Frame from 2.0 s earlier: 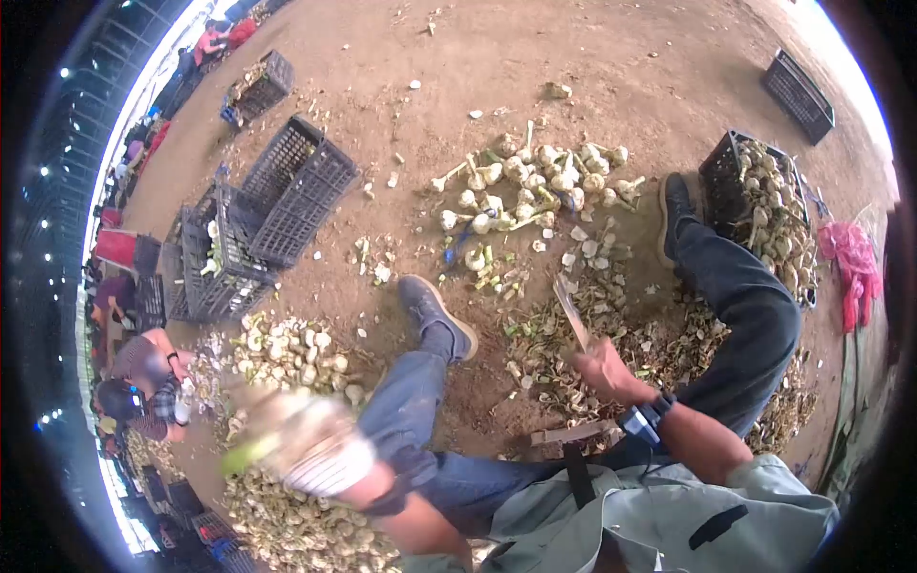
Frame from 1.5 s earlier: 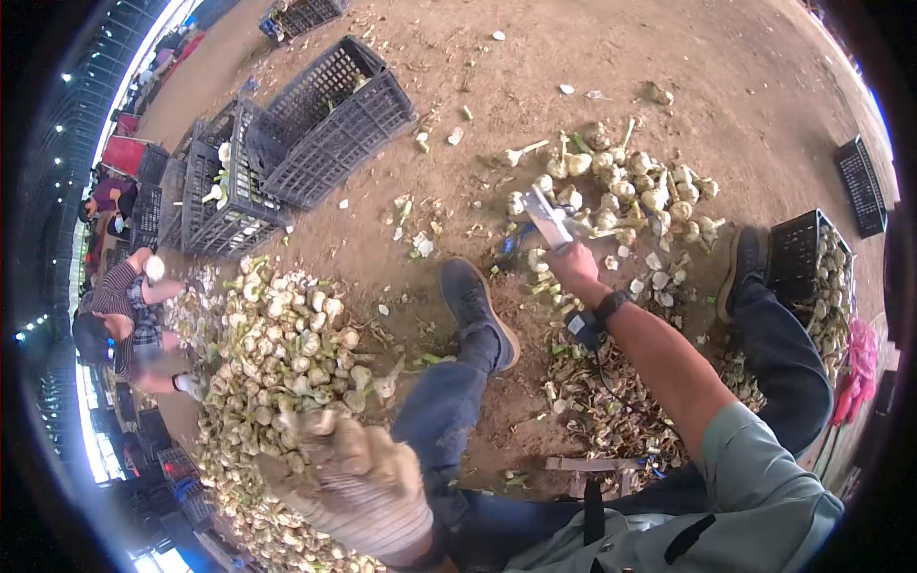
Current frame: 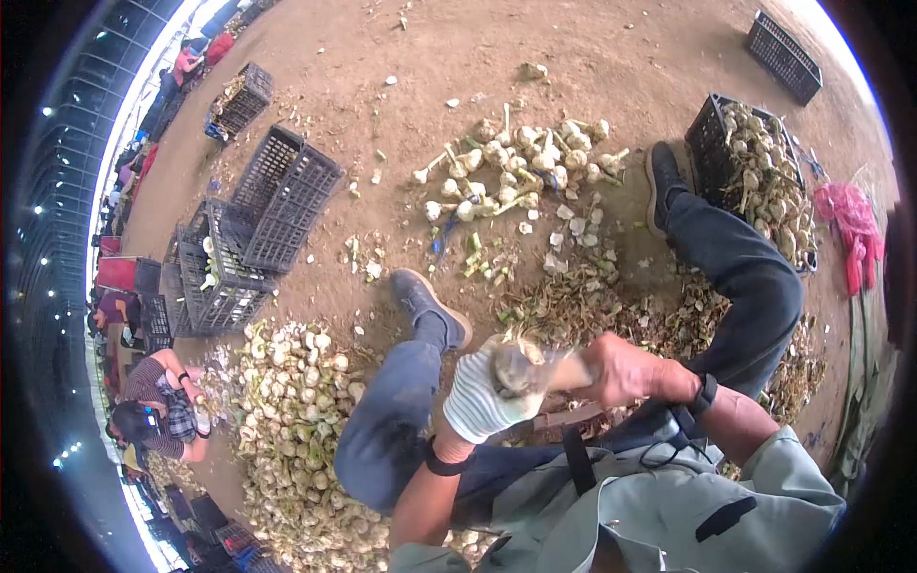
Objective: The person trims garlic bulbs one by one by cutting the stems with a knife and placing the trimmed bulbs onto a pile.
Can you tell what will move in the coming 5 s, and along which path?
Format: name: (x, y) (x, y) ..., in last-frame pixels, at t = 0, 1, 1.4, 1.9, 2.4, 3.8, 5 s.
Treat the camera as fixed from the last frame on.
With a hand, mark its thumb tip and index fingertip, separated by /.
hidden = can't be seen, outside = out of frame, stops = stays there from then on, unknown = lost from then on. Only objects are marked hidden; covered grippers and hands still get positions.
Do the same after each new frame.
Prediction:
broad-bladed steel knife: (556, 374) (572, 279) (618, 289) (590, 348) (586, 287) (575, 259) (614, 307)
dusty garlic bulb with stem: (514, 367) (511, 355) (513, 354) (513, 346) (301, 389) hidden hidden
white garlic bulb with stem: hidden hidden hidden hidden hidden (542, 322) (527, 346)
left hand: (544, 388)/(527, 340) (537, 358)/(527, 317) (542, 350)/(530, 330) (527, 342)/(517, 329) (304, 401)/(303, 378) (564, 348)/(544, 305) (531, 357)/(537, 314)
right hand: (575, 393)/(587, 378) (555, 345)/(560, 332) (581, 348)/(596, 363) (582, 393)/(586, 394) (586, 325)/(598, 335) (564, 293)/(547, 328) (612, 348)/(610, 345)

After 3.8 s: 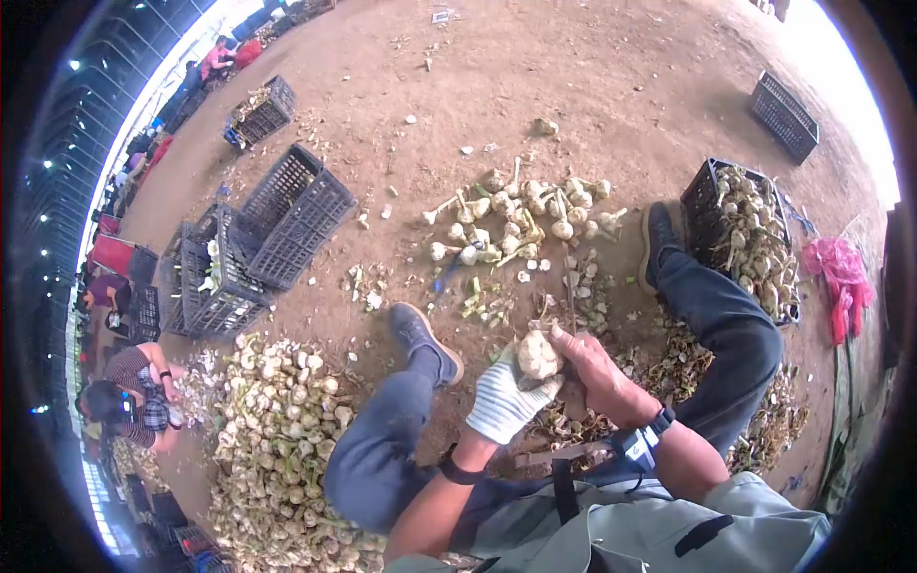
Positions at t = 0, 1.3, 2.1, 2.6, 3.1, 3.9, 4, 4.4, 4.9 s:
broad-bladed steel knife: (570, 301) (601, 349) (585, 312) (560, 375) (584, 314) (535, 262) (552, 265) (582, 298) (606, 320)
white garlic bulb with stem: (537, 355) (525, 371) (522, 390) (509, 374) (194, 483) hidden hidden hidden hidden
white garlic bulb with stem: hidden hidden hidden hidden hidden hidden (530, 310) (529, 312) (518, 343)
left hand: (555, 381)/(539, 342) (529, 379)/(534, 346) (541, 400)/(534, 368) (525, 378)/(513, 358) (219, 466)/(203, 423) (263, 377)/(293, 344) (302, 362)/(331, 336) (543, 332)/(529, 309) (547, 365)/(528, 325)
right hand: (560, 329)/(541, 360) (598, 385)/(596, 383) (578, 362)/(581, 367) (571, 420)/(565, 419) (574, 343)/(588, 362) (542, 291)/(547, 291) (541, 298)/(544, 300) (543, 330)/(532, 329) (581, 381)/(572, 377)

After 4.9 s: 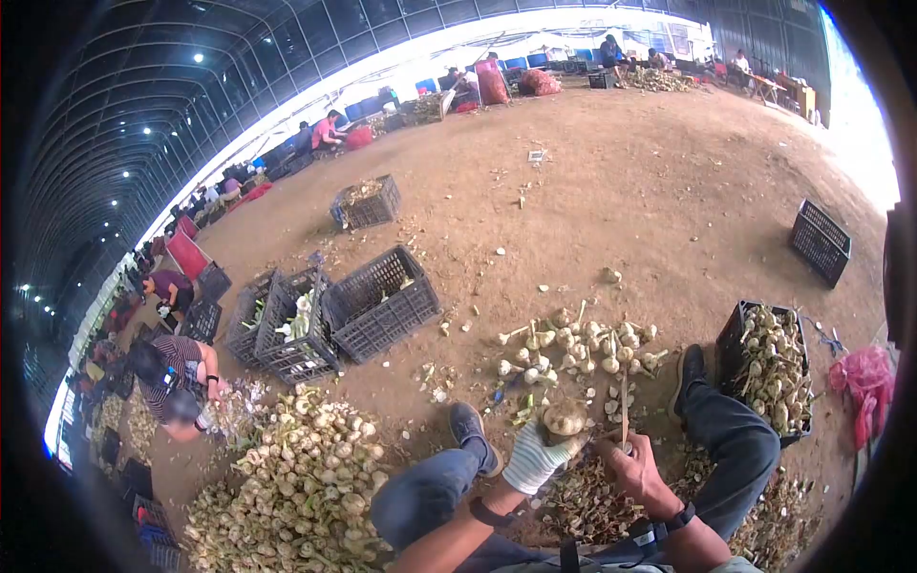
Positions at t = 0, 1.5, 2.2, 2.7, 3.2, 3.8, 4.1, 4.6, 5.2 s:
broad-bladed steel knife: (625, 408) (616, 454) (565, 467) (562, 469) (606, 446) (625, 417) (622, 407) (604, 464) (588, 412)
white garlic bulb with stem: (565, 418) (552, 451) (565, 439) (567, 444) (569, 440) (548, 457) (564, 457) (391, 414) hidden
left hand: (581, 435)/(573, 408) (561, 441)/(560, 436) (575, 466)/(576, 443) (570, 471)/(574, 454) (581, 444)/(573, 426) (554, 441)/(562, 436) (580, 461)/(580, 454) (390, 417)/(392, 396) (454, 377)/(465, 378)
right hand: (602, 446)/(597, 447) (617, 475)/(623, 485) (582, 482)/(595, 477) (586, 483)/(602, 478) (599, 476)/(600, 477) (593, 445)/(596, 445) (604, 444)/(606, 445) (597, 488)/(603, 500) (573, 435)/(572, 442)

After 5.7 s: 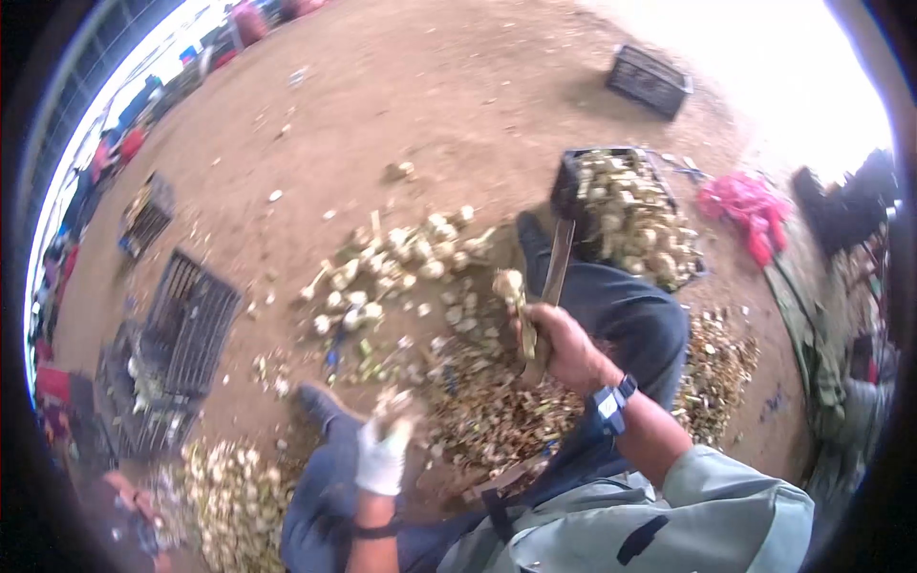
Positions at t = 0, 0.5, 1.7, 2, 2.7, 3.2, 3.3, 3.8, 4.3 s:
broad-bladed steel knife: (557, 265) (664, 133) (442, 250) (478, 275) (449, 298) (410, 377) (416, 377) (431, 436) (420, 456)
small garlic bulb with green stem: (509, 285) (640, 156) hidden hidden hidden hidden hidden hidden hidden
dusty garlic bulb with stem: hidden hidden hidden hidden (455, 329) (419, 421) (410, 426) (411, 415) (421, 426)
left hand: (405, 414)/(409, 397) (394, 399)/(393, 389) (410, 403)/(406, 391) (424, 425)/(414, 400) (430, 409)/(410, 387) (444, 427)/(412, 393) (443, 433)/(415, 400) (448, 451)/(432, 420) (444, 461)/(436, 431)
right hand: (527, 309)/(515, 317) (652, 165)/(652, 174) (453, 266)/(463, 260) (473, 300)/(486, 301) (449, 320)/(465, 325) (415, 396)/(422, 433) (422, 404)/(433, 432) (460, 456)/(478, 442) (455, 469)/(473, 453)

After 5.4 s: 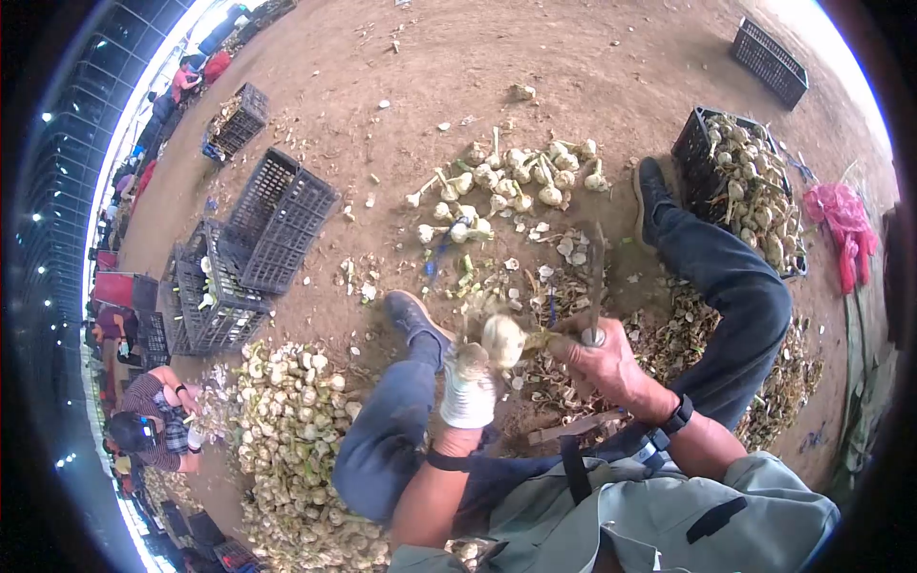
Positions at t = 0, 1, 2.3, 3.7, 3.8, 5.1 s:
broad-bladed steel knife: (595, 284) (599, 341) (532, 236) (562, 345) (605, 334) (579, 319)
dusty garlic bulb with stem: (502, 341) (342, 380) hidden hidden hidden hidden
white garlic bulb with stem: hidden hidden (505, 280) (529, 379) (517, 381) (544, 397)
left hand: (485, 341)/(499, 316) (323, 391)/(314, 363) (443, 326)/(425, 302) (556, 403)/(534, 351) (552, 408)/(518, 345) (562, 372)/(571, 344)
right hand: (551, 343)/(551, 342) (597, 389)/(598, 386) (521, 265)/(511, 288) (596, 372)/(603, 373) (620, 362)/(625, 366) (602, 346)/(603, 311)

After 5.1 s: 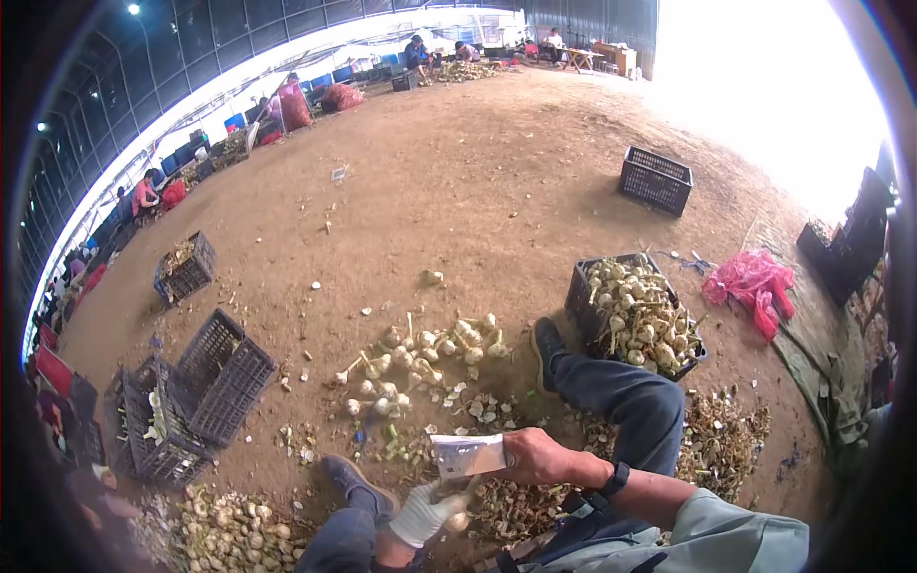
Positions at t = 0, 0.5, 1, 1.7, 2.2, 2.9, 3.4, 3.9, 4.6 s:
broad-bladed steel knife: (470, 456) (479, 464) (506, 451) (460, 336) (471, 400) (455, 497) (455, 521) (512, 463) (498, 425)
white garlic bulb with stem: (454, 513) (444, 485) (244, 515) hidden hidden hidden hidden hidden hidden
large garlic bulb with dry stem: (473, 354) (473, 354) (473, 354) (469, 363) (442, 447) (431, 481) (437, 491) (442, 493) (402, 487)
left hand: (464, 493)/(468, 474) (457, 481)/(439, 469) (225, 514)/(208, 489) (223, 475)/(238, 455) (460, 468)/(433, 444) (461, 514)/(445, 481) (449, 503)/(444, 479) (444, 509)/(445, 480) (397, 480)/(402, 467)
right hand: (491, 471)/(488, 447) (481, 493)/(493, 494) (508, 480)/(522, 489) (463, 357)/(472, 356) (450, 431)/(434, 434) (480, 512)/(495, 500) (479, 525)/(495, 510) (518, 490)/(522, 492) (476, 447)/(486, 463)

